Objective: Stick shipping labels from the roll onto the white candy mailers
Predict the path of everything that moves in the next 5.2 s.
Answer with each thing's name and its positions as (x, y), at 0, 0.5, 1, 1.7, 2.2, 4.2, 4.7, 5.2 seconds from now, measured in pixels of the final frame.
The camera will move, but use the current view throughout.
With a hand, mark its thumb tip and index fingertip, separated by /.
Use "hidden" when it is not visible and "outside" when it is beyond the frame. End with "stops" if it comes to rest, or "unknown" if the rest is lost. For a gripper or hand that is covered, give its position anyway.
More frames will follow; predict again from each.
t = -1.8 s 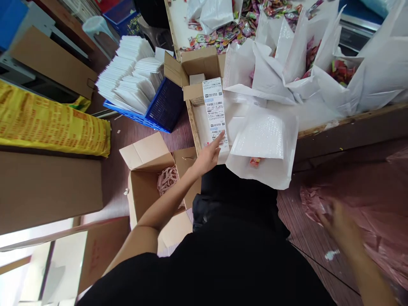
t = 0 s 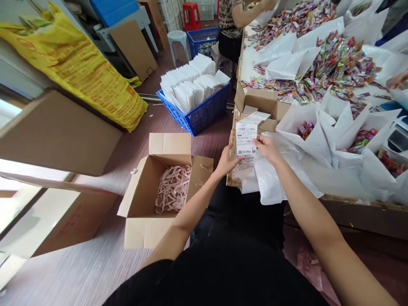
strip of shipping labels: (246, 143) (255, 151) (239, 154) (245, 147) (248, 149) (256, 146) stops
white candy mailer: (282, 173) (282, 173) (282, 176) (330, 199) hidden hidden hidden hidden
white candy mailer: (300, 128) (300, 128) (300, 128) (300, 128) (300, 128) (309, 196) (303, 185) (304, 181)
printed shipping label: hidden (249, 180) (276, 160) (331, 196) hidden hidden hidden hidden
thin adhesive backing strip: hidden hidden hidden hidden hidden hidden (308, 241) (252, 223)
left hand: (241, 155)/(238, 148) (250, 160)/(256, 166) (236, 159)/(242, 163) (242, 165)/(238, 167) (239, 168)/(237, 163) (274, 185)/(286, 180) (274, 177)/(267, 175) (261, 194)/(257, 193)
right hand: (250, 137)/(251, 140) (254, 180)/(251, 179) (280, 152)/(285, 150) (347, 197)/(347, 200) (287, 143)/(290, 132) (365, 249)/(381, 234) (316, 210)/(310, 217) (277, 200)/(273, 214)

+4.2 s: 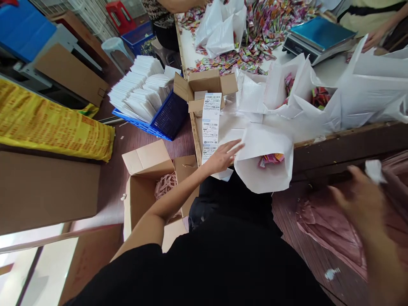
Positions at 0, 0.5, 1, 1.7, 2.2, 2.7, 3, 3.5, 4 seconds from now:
strip of shipping labels: (211, 132) (211, 132) (211, 132) (205, 133) (192, 131) (191, 133) (194, 126) stops
white candy mailer: (265, 158) (261, 150) (247, 148) (247, 148) (247, 148) (247, 148) (248, 146) hidden hidden
white candy mailer: (251, 94) (251, 94) (251, 94) (251, 94) (251, 94) (251, 94) (251, 94) (251, 94) (252, 132)
printed shipping label: hidden hidden (205, 156) (212, 152) (259, 156) (247, 144) (252, 146) hidden hidden
thin adhesive backing strip: hidden (279, 196) (220, 201) hidden hidden hidden hidden hidden hidden
left hand: (234, 161)/(243, 152) (237, 153)/(231, 154) (222, 173)/(221, 173) (206, 163)/(206, 164) (198, 148)/(202, 149) (197, 151)/(205, 153) (217, 130)/(214, 120) (241, 128)/(244, 129) unknown
right hand: (315, 183)/(323, 166) (277, 167)/(278, 174) (233, 173)/(236, 186) (211, 162)/(217, 146) (258, 153)/(258, 154) (245, 154)/(250, 139) (262, 148)/(278, 145) unknown

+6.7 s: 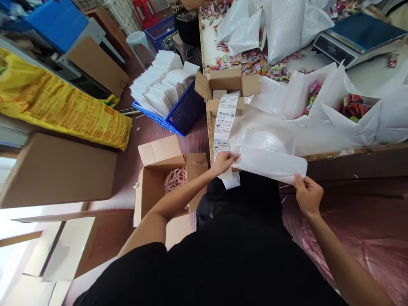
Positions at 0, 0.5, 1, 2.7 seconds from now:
printed shipping label: hidden hidden (224, 153) (270, 149)
thin adhesive backing strip: hidden (255, 208) (149, 199) hidden
left hand: (237, 159)/(232, 165) (241, 137)/(237, 130) (178, 192)/(175, 189) unknown
right hand: (293, 177)/(292, 185) (266, 186)/(269, 195) (223, 144)/(229, 134) (271, 139)/(276, 133)

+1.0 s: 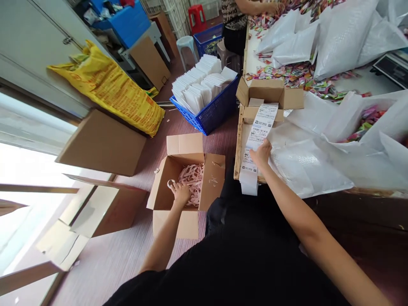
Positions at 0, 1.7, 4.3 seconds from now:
white candy mailer: (317, 115) (317, 115) (311, 170)
printed shipping label: (251, 158) (305, 165) hidden
right hand: (251, 149)/(259, 140) (310, 155)/(315, 150) unknown

